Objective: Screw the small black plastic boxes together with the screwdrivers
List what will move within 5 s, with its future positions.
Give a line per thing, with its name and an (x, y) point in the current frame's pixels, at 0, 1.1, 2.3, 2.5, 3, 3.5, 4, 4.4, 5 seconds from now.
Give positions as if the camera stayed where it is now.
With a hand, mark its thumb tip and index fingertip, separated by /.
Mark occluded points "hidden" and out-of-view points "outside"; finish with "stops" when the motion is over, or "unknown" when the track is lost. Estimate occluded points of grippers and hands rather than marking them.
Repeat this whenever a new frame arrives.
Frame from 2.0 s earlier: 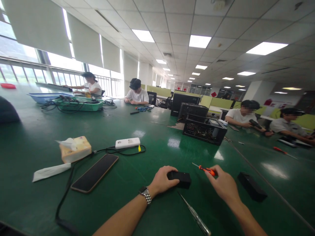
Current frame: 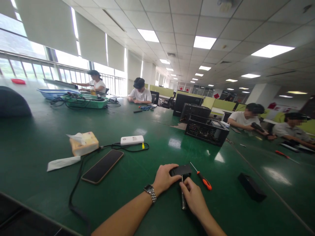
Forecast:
orange and black screwdriver: (202, 178) (202, 178) (202, 178) (202, 178) (202, 178) (213, 164) (208, 163) stops
small black plastic box: (181, 172) (236, 181) (230, 163) stops
small black plastic box: (252, 187) (252, 187) (246, 183) (245, 183) (185, 170) (184, 169) (184, 168) (183, 169) (182, 171)
left hand: (181, 178)/(179, 167) (180, 176)/(181, 167) (180, 179)/(181, 175) (181, 178)/(181, 175) (180, 178)/(180, 163) (178, 173)/(180, 164) (178, 172)/(179, 165) (176, 172)/(177, 165) (174, 173)/(175, 165)
right hand: (181, 183)/(185, 190) (234, 174)/(240, 176) unknown

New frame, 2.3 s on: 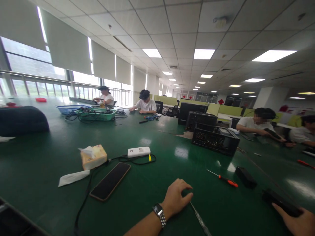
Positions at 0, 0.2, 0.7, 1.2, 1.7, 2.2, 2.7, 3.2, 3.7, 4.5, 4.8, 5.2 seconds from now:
orange and black screwdriver: (224, 179) (224, 179) (224, 179) (227, 179) (221, 179) (220, 180) (219, 182) (224, 182) (211, 166) stops
small black plastic box: (270, 202) (269, 201) (197, 185) (195, 184) (196, 183) (195, 184) stops
left hand: (192, 195)/(193, 190) (192, 194)/(193, 190) (191, 194)/(190, 176) (189, 188)/(190, 177) (189, 186)/(189, 178) (186, 187)/(187, 178) (184, 188)/(185, 178) stops

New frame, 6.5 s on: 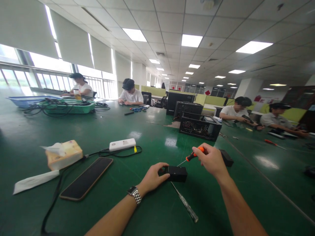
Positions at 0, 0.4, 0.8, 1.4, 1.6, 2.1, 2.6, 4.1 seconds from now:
orange and black screwdriver: (191, 157) (188, 159) (187, 161) (196, 172) (194, 174) stops
clear-handled tester screwdriver: (185, 203) (185, 203) (185, 203) (185, 203) (185, 203) (189, 193) (186, 185) (191, 181)
small black plastic box: (175, 174) (175, 174) (175, 174) (173, 173) (170, 168) stops
left hand: (169, 175)/(169, 167) (168, 176)/(169, 167) (168, 175)/(169, 167) (168, 174)/(168, 166) (165, 170)/(164, 164) (165, 171)/(164, 165) (166, 171)/(164, 166) (168, 172)/(166, 165)
right hand: (194, 148)/(198, 156) (190, 151)/(194, 158) (186, 153)/(195, 161) (200, 176)/(202, 176) (193, 180)/(197, 182) (186, 186)/(188, 194) (185, 184)/(188, 192) (189, 180)/(189, 187)

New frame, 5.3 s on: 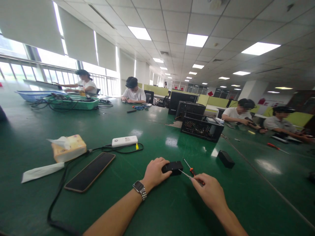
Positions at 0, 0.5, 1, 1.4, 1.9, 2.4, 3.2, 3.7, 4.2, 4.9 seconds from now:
orange and black screwdriver: (192, 171) (192, 171) (192, 171) (192, 171) (195, 172) (203, 167) (201, 169) (199, 169) (194, 174) (194, 174)
clear-handled tester screwdriver: (194, 179) (195, 179) (187, 177) (184, 181) (191, 199) stops
right hand: (193, 178)/(193, 183) (194, 177)/(194, 181) (186, 175)/(185, 179) (182, 178)/(183, 185) (195, 174)/(197, 177) (210, 167)/(207, 166) (207, 170)/(204, 168) (202, 172)/(201, 170) (198, 175)/(196, 175) (199, 175)/(196, 175)

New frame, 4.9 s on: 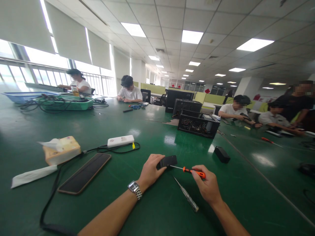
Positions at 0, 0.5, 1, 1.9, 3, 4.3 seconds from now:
clear-handled tester screwdriver: (187, 195) (187, 195) (187, 195) (184, 181) hidden (178, 185)
small black plastic box: (167, 162) (168, 163) (167, 164) (172, 169) hidden (263, 181)
left hand: (164, 167)/(166, 157) (165, 169)/(167, 159) (165, 167)/(163, 160) (169, 173)/(169, 164) (167, 168)/(168, 165) (173, 185)/(174, 185)
right hand: (194, 172)/(192, 172) (193, 172)/(194, 175) (193, 175)/(196, 176) (183, 183)/(185, 186) unknown

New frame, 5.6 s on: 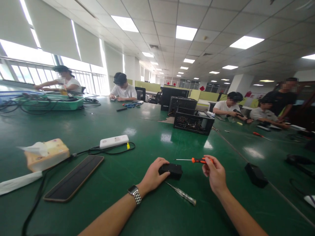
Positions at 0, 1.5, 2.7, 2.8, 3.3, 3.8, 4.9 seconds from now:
orange and black screwdriver: (197, 161) (181, 152) (180, 153) (180, 152) (179, 155) (182, 153) (190, 151)
right hand: (206, 159)/(205, 158) (182, 145)/(183, 142) (181, 147)/(181, 144) (181, 146)/(181, 144) (176, 151)/(183, 152) (185, 149)/(182, 142) (190, 150)/(196, 154)

